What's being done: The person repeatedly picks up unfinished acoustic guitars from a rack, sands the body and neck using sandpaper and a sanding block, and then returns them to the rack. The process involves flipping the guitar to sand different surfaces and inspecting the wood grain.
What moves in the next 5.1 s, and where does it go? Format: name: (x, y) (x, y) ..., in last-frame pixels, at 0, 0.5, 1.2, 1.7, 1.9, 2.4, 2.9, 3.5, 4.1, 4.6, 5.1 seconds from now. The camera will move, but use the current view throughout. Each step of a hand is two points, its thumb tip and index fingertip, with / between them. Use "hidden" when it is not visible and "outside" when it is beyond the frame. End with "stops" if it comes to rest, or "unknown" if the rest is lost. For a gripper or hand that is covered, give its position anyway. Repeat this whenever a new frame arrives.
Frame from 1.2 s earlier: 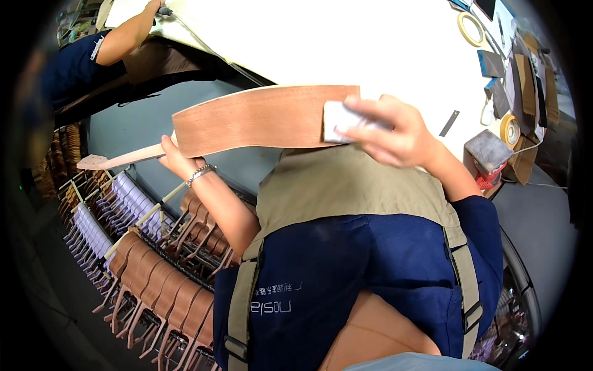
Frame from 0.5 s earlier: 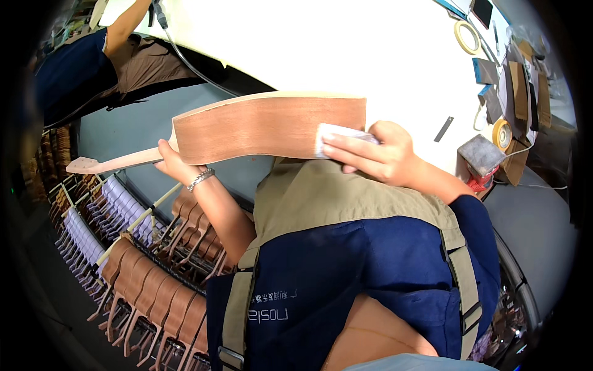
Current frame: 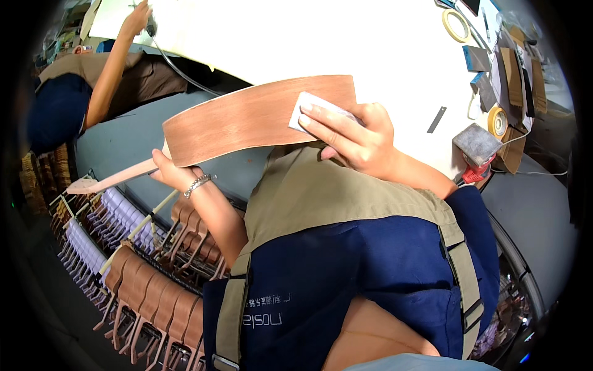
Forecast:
unfinished wooden acoustic guitar: (258, 118) (263, 119) (267, 126) (288, 92) (284, 93) (287, 89) (285, 90) (289, 97) (292, 76) (291, 60) (300, 58)
folded white sandpaper: (315, 115) (384, 66) (412, 48) stops
left hand: (155, 152)/(161, 154) (166, 158)/(171, 160) (227, 111)/(239, 107) (160, 101)/(164, 94) (152, 102)/(149, 95) (150, 91)/(142, 83) (161, 86)/(142, 71) (153, 115)/(153, 94) (159, 110)/(163, 95) (161, 111)/(173, 91) (149, 115)/(164, 86)
right hand: (330, 148)/(324, 119) (391, 87)/(383, 65) (355, 152)/(349, 95) (366, 103)/(394, 36) (356, 108)/(386, 38) (364, 100)/(376, 38) (351, 102)/(352, 44) (362, 131)/(405, 43) (416, 95)/(419, 53) (427, 77)/(397, 50) (407, 80)/(394, 60)

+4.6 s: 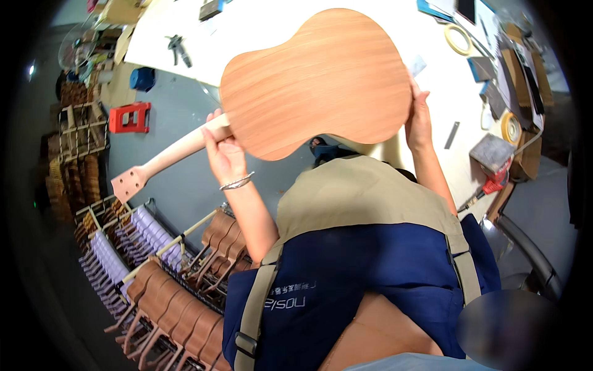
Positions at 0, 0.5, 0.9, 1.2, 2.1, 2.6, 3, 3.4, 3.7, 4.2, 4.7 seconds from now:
unfinished wooden acoustic guitar: (313, 88) (320, 86) (326, 107) (333, 106) (338, 104) (336, 107) (339, 110) (337, 111) (331, 103) (322, 104) (315, 103)
folded white sandpaper: (416, 66) (416, 66) (416, 66) (416, 66) (405, 79) (404, 90) (339, 107) (385, 95) (457, 67) (351, 87) (439, 87)
left hand: (202, 131)/(211, 116) (194, 131)/(206, 109) (190, 129)/(203, 132) (195, 124)/(213, 130) (210, 123)/(212, 131) (213, 137)/(220, 145) (232, 130)/(218, 140) (216, 132)/(210, 137) (203, 116)/(199, 125) (202, 111)/(198, 121) (202, 113)/(200, 117)
right hand: (430, 90)/(404, 71) (415, 97)/(403, 81) (379, 128)/(394, 67) (357, 142)/(363, 84) (416, 98)/(414, 77) (396, 97)/(396, 72) (361, 129)/(342, 94) (390, 114)/(385, 89) (455, 79)/(451, 63) (359, 109)/(356, 77) (416, 106)/(432, 62)

